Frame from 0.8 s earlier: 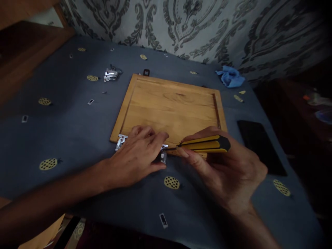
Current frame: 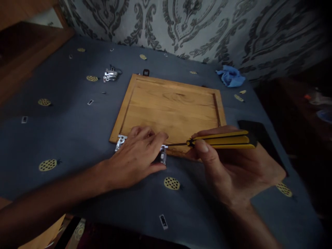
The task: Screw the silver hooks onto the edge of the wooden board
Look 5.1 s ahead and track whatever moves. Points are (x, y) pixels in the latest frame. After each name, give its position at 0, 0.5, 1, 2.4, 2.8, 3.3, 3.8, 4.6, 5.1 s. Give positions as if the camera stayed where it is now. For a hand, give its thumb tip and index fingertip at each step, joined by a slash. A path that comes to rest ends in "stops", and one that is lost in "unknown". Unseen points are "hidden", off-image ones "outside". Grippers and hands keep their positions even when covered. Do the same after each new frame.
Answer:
yellow and black screwdriver: (212, 141) (197, 137) (204, 126) (194, 124) (194, 124) (189, 122) (182, 129) stops
left hand: (164, 165)/(165, 145) (164, 167)/(167, 140) (127, 100)/(128, 94) (153, 160)/(163, 134) (152, 166)/(163, 132) (116, 99)/(113, 92) (93, 87)/(88, 82) (104, 82)/(101, 76) (105, 81)/(102, 75)
right hand: (192, 141)/(195, 140) (185, 138)/(189, 141) (198, 124)/(204, 122) (197, 121)/(196, 124) (201, 119)/(199, 127) (197, 118)/(204, 114) (210, 118)/(206, 109) (209, 123)/(196, 119) (207, 123)/(195, 120)

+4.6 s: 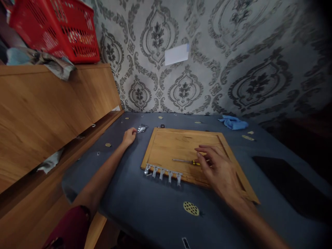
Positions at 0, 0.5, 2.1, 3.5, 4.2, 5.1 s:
left hand: (139, 133)/(137, 130) (139, 132)/(138, 129) (139, 133)/(139, 131) (133, 141)/(135, 143) (135, 141)/(134, 142) (141, 132)/(140, 130)
right hand: (198, 152)/(194, 151) (198, 153)/(194, 152) (195, 154)/(192, 155) (213, 149)/(207, 147) (202, 156)/(198, 155) (199, 155)/(196, 157)

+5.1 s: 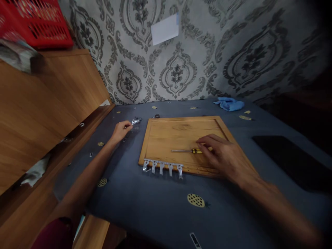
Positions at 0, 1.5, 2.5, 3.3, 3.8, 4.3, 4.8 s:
silver hook: (133, 129) (194, 173) stops
left hand: (134, 126)/(133, 123) (184, 183)/(192, 163) (189, 181)/(194, 161) (189, 182)/(193, 159) (189, 182)/(193, 158) (188, 181)/(192, 157) (187, 180)/(189, 157)
right hand: (200, 143)/(196, 146) (193, 179)/(194, 187) (192, 179)/(190, 185) (205, 184)/(187, 174) (205, 185)/(188, 175) (206, 184)/(189, 174) (218, 183)/(200, 174)

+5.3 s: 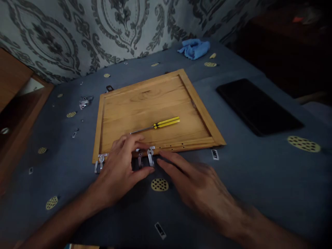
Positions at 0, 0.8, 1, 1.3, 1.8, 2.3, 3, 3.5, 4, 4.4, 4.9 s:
right hand: (176, 164)/(159, 163) (176, 163)/(158, 163) (175, 164)/(157, 162) (176, 166)/(154, 158) (176, 168)/(154, 159) (178, 171)/(151, 159) (178, 170)/(151, 159) (180, 171)/(153, 161) (181, 171)/(152, 161) (178, 171)/(152, 160) (178, 172)/(152, 160)

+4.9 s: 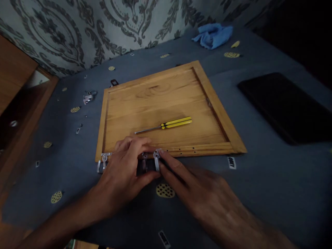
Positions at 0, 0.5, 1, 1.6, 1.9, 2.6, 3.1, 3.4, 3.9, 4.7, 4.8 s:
small screw: (81, 125) (81, 125) (81, 125) hidden hidden hidden hidden hidden (152, 144) (155, 147) (156, 147)
left hand: (154, 167)/(153, 146) (153, 167)/(154, 146) (152, 166)/(152, 146) (109, 139)/(103, 124) (74, 125)/(73, 123) (74, 129)/(80, 127) (78, 127)/(83, 128) (74, 126)/(78, 126) (150, 145)/(148, 151) (153, 147)/(150, 153) (153, 147)/(150, 153)
right hand: (187, 179)/(158, 163) (184, 179)/(157, 162) (185, 177)/(156, 162) (191, 178)/(158, 167) (192, 175)/(158, 165) (189, 171)/(156, 165) (185, 174)/(157, 165) stops

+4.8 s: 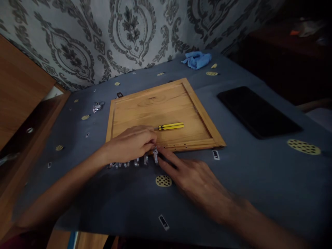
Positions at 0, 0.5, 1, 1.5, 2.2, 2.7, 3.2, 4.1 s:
yellow and black screwdriver: (162, 128) (162, 128) (162, 128) (162, 128) (162, 128) (161, 128) (206, 98) (162, 134)
left hand: (153, 144)/(150, 149) (153, 146)/(154, 149) (157, 167)/(156, 141) (155, 162)/(154, 134) (154, 162)/(151, 134) (157, 165)/(152, 136) stops
right hand: (180, 168)/(155, 159) (181, 168)/(156, 160) (178, 166)/(157, 161) (177, 166)/(155, 159) (175, 167)/(154, 160) (175, 130)/(168, 125) (211, 68)/(208, 81) (161, 121)/(164, 126)

